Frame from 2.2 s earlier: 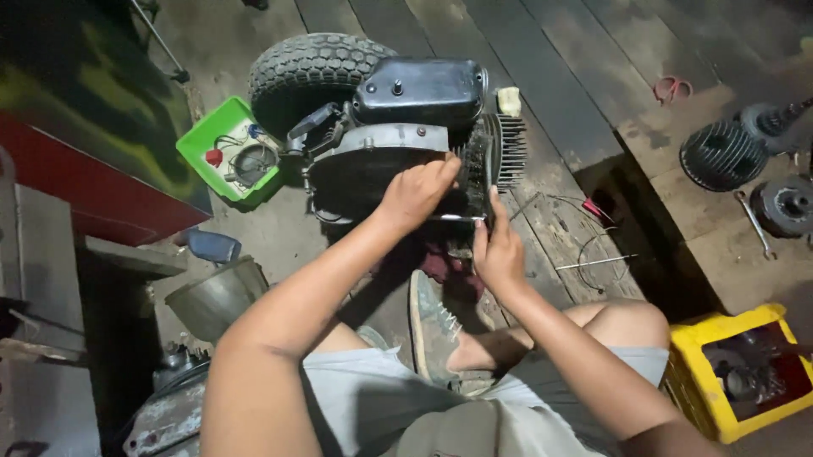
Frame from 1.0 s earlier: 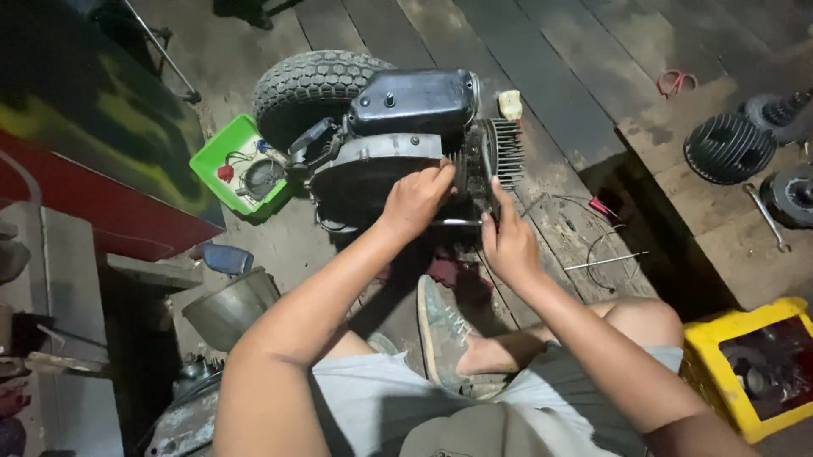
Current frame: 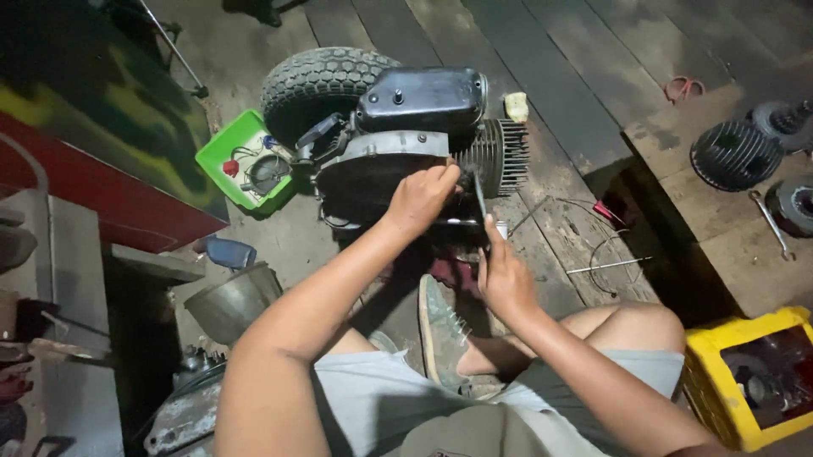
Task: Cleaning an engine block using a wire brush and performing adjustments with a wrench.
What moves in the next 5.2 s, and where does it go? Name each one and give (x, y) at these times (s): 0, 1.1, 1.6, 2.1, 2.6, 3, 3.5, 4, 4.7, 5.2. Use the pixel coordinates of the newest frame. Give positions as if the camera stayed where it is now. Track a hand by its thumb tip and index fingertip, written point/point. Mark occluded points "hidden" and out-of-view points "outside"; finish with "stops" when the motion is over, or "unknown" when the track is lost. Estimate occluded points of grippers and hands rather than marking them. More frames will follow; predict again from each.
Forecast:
wire brush with red handle: (488, 223) (496, 220) (534, 194) (532, 192) (540, 175) (544, 170) (540, 159) (547, 172) (526, 157) (526, 169)
left hand: (460, 186)/(450, 178) (462, 189)/(454, 175) (467, 204)/(471, 163) (485, 210)/(480, 173) (484, 207)/(484, 174) (487, 202)/(486, 169) stops
right hand: (483, 254)/(488, 218) (493, 246)/(497, 211) (549, 231)/(533, 193) (571, 230)/(532, 188) (575, 211)/(539, 170) (583, 203)/(539, 161) (580, 187)/(534, 154) (591, 201)/(543, 165) (524, 201)/(533, 146) (517, 208)/(530, 158)

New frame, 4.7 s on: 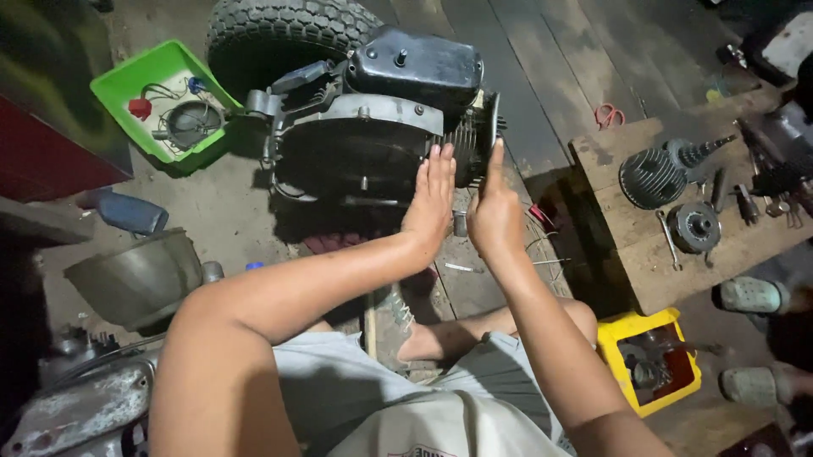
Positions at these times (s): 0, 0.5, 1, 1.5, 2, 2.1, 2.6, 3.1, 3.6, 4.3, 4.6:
wire brush with red handle: (495, 152) (492, 164) (496, 172) (493, 176) (483, 196) (491, 178) (491, 168) (483, 183) (473, 203) (466, 255) (537, 149)
right hand: (486, 195)/(504, 142) (477, 202)/(498, 154) (483, 209)/(501, 162) (477, 215)/(496, 167) (468, 234)/(486, 191) (478, 217)/(495, 171) (474, 203)/(496, 158) (468, 221)/(489, 178) (465, 245)/(477, 201) (465, 277)/(471, 239) (536, 165)/(545, 130)

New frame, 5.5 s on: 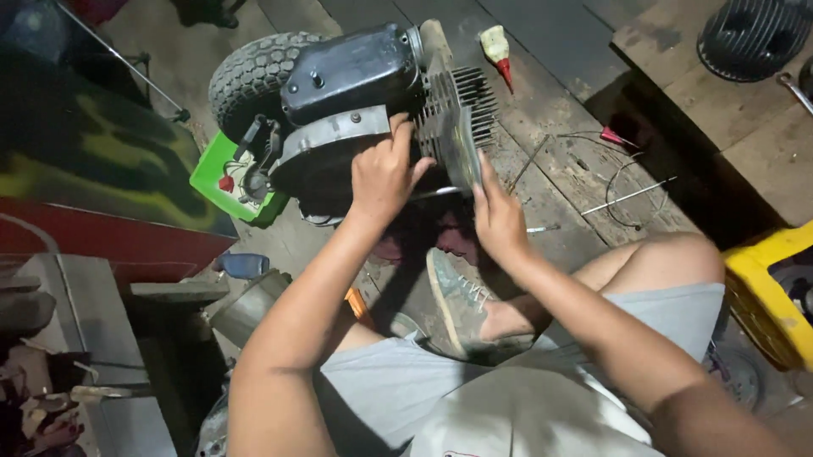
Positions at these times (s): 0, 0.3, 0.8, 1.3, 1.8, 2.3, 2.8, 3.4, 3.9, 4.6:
wire brush with red handle: (479, 165) (471, 148) (460, 156) (468, 179) (465, 183) (461, 161) (459, 161) (462, 179) (461, 160) (463, 169)
left hand: (438, 162)/(414, 121) (429, 167)/(413, 147) (428, 166)/(419, 136) (427, 162)/(422, 136) (427, 164)/(423, 139) (426, 165)/(420, 137) (425, 167)/(419, 139) (424, 165)/(418, 139) (423, 165)/(414, 142) (424, 164)/(412, 146)
right hand: (477, 188)/(476, 152) (477, 173)/(470, 138) (466, 191)/(457, 152) (473, 203)/(465, 168) (470, 212)/(465, 175) (458, 190)/(457, 153) (459, 189)/(455, 153) (464, 205)/(461, 175) (464, 187)/(460, 155) (471, 196)/(467, 160)

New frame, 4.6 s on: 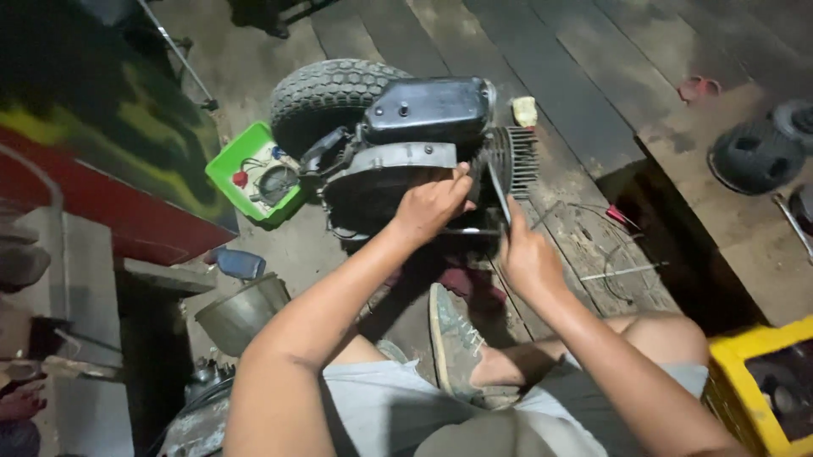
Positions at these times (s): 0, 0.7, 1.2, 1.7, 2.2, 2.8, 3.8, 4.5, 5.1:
wire brush with red handle: (507, 208) (508, 233) (548, 174) (548, 181) (550, 168) (552, 178) (533, 204) (499, 223) (467, 196)
left hand: (470, 196)/(464, 177) (466, 198)/(465, 166) (471, 200)/(466, 167) (468, 206)/(464, 177) (471, 204)/(465, 177) (470, 202)/(466, 183) (433, 177)/(426, 192) (471, 224)/(463, 218) (474, 198)/(458, 199)
right hand: (510, 236)/(512, 201) (523, 262)/(514, 227) (562, 169)/(543, 163) (569, 181)/(547, 170) (560, 164)/(554, 160) (564, 179)/(554, 173) (538, 212)/(539, 197) (518, 229)/(516, 229) (489, 118)/(491, 115)

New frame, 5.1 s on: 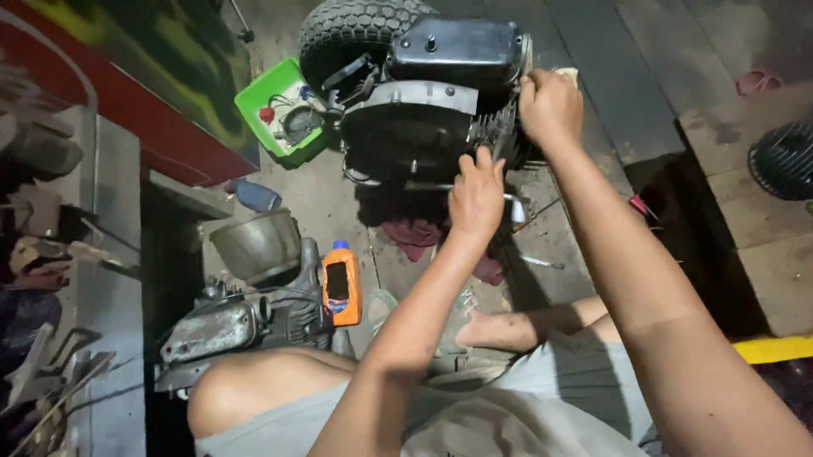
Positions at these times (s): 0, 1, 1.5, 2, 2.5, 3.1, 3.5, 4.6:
wire brush with red handle: (490, 159) (475, 197) (486, 182) (491, 178) (491, 175) (487, 183) (486, 173) (489, 187)
left hand: (498, 161)/(480, 160) (485, 194)/(475, 215) (495, 178)/(483, 203) (500, 173)/(490, 199) (501, 173)/(490, 199) (496, 182)/(487, 204) (498, 167)/(488, 191) (496, 184)/(487, 202)
right hand: (528, 82)/(530, 80) (531, 80)/(532, 72) (537, 75)/(536, 73) (533, 87)/(533, 86) (538, 78)/(540, 78) (538, 76)/(539, 74) (526, 80)/(529, 81) (540, 70)/(544, 69)

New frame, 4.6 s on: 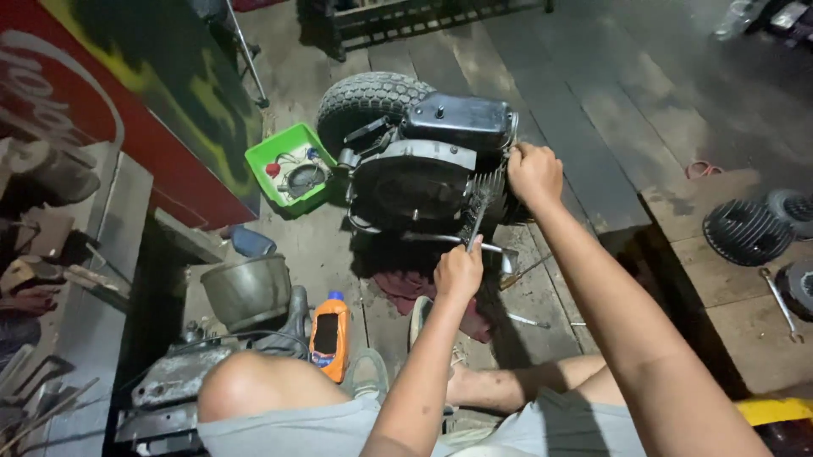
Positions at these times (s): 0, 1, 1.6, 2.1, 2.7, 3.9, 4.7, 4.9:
wire brush with red handle: (471, 244) (476, 233) (465, 246) (454, 254) (451, 244) (456, 251) (453, 251) (453, 237)
left hand: (478, 240)/(469, 258) (482, 228)/(477, 250) (473, 242)/(464, 263) (461, 252)/(453, 271) (459, 243)/(455, 272) (462, 249)/(457, 267) (459, 246)/(454, 267) (462, 232)/(455, 262)

